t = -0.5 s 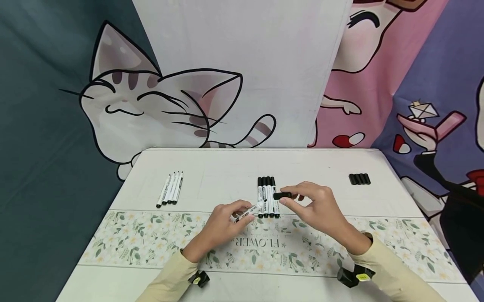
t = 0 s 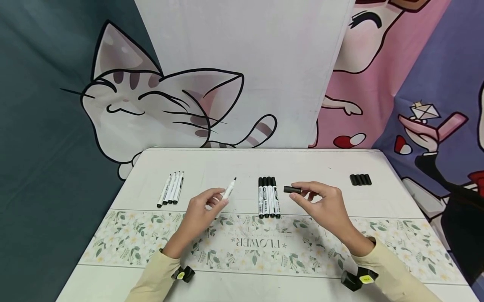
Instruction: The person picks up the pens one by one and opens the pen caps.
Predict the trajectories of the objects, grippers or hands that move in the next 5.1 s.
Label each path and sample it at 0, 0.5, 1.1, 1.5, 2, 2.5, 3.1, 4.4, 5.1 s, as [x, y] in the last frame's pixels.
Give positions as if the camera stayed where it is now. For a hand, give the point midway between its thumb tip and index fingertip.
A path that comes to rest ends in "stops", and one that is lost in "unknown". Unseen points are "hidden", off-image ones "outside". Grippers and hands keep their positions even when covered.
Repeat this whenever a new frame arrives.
white marker pen: [225, 194] [188, 179] [161, 181] [157, 186] [158, 190] [160, 189] hidden [159, 191] [159, 191]
black pen cap: [292, 190] [296, 194] [299, 195] [304, 194] [314, 192] [331, 188] [349, 181] [376, 166] [374, 174]
left hand: [226, 197] [187, 182] [159, 179] [154, 184] [155, 189] [157, 189] [154, 180] [222, 197] [234, 199]
right hand: [293, 192] [297, 196] [301, 197] [305, 197] [316, 194] [334, 190] [352, 183] [379, 168] [375, 177]

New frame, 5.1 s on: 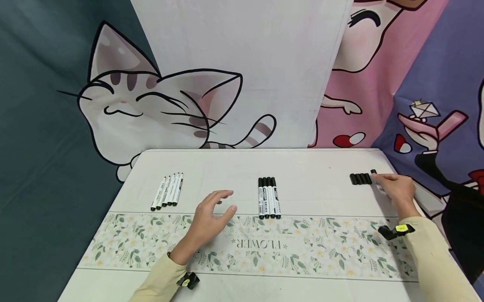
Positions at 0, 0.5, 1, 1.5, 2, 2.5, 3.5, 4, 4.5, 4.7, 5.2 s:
white marker pen: [261, 199] [261, 199] [261, 199] [261, 199] [261, 199] [261, 198] [254, 194] [250, 188] [250, 197] [250, 201] [253, 210]
black pen cap: [260, 182] [260, 182] [260, 182] [260, 182] [260, 182] [260, 182] [257, 180] [258, 172] [262, 184] [266, 190] [271, 202]
left hand: [234, 200] [244, 200] [248, 191] [257, 193] [261, 198] [262, 198] [251, 197] [248, 192] [249, 197] [251, 202] [254, 211]
right hand: [375, 177] [376, 180] [379, 179] [373, 175] [346, 181] [315, 190] [294, 185] [293, 179] [291, 178] [289, 181] [275, 197]

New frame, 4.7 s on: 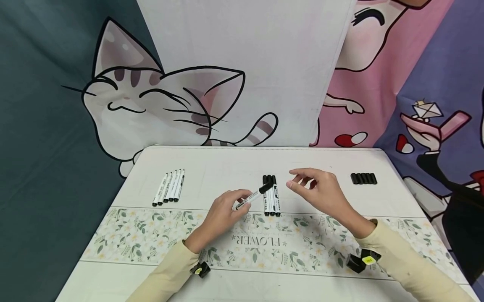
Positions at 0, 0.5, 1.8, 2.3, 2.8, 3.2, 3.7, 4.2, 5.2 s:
white marker pen: [250, 198] [253, 207] [258, 212] [258, 213] [258, 214] [258, 214] [259, 215] [257, 214] [222, 191]
black pen cap: [266, 187] [271, 199] [276, 205] [277, 205] [276, 206] [276, 206] [277, 207] [279, 205] [295, 192]
left hand: [251, 199] [255, 208] [263, 216] [264, 216] [264, 216] [265, 216] [267, 217] [261, 216] [223, 193]
right hand: [289, 179] [275, 195] [272, 209] [272, 209] [272, 210] [273, 210] [272, 210] [276, 208] [294, 195]

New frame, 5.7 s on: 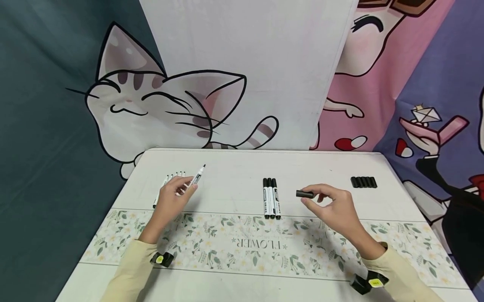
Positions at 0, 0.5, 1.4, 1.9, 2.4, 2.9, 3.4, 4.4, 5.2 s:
white marker pen: [194, 180] [167, 177] [155, 187] [157, 190] [157, 191] hidden hidden [157, 190] [157, 190]
black pen cap: [305, 194] [312, 194] [327, 192] [331, 189] [343, 184] [354, 177] [362, 174] [380, 173] [378, 181]
left hand: [194, 182] [165, 179] [152, 185] [154, 187] [155, 187] [159, 177] [185, 177] [223, 193] [237, 193]
right hand: [303, 197] [311, 197] [327, 194] [331, 192] [342, 186] [355, 180] [364, 175] [383, 175] [379, 183]

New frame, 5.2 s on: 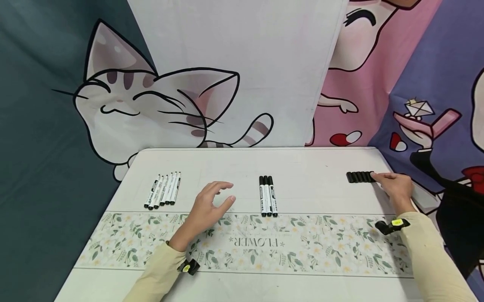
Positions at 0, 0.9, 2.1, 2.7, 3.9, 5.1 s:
white marker pen: [262, 196] [262, 196] [262, 196] [261, 197] [251, 198] [251, 218]
black pen cap: [261, 180] [261, 180] [261, 180] [260, 180] [262, 186] [268, 214]
left hand: [233, 192] [254, 189] [264, 192] [262, 193] [251, 198] [256, 220]
right hand: [375, 178] [382, 170] [320, 180] [303, 185] [286, 187] [264, 214]

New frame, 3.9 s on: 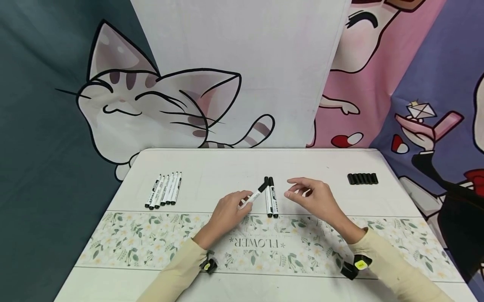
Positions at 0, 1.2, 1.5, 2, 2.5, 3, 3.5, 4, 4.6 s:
white marker pen: [252, 198] [252, 218] [253, 219] [255, 222] [255, 220] [255, 221] [251, 222] [250, 218] [230, 200]
black pen cap: [263, 186] [269, 214] [270, 215] [272, 215] [271, 215] [272, 216] [272, 215] [278, 207] [291, 199]
left hand: [252, 199] [257, 220] [258, 221] [262, 225] [262, 223] [262, 224] [260, 223] [255, 220] [233, 201]
right hand: [287, 188] [265, 215] [266, 219] [267, 219] [266, 218] [267, 219] [268, 219] [274, 211] [289, 201]

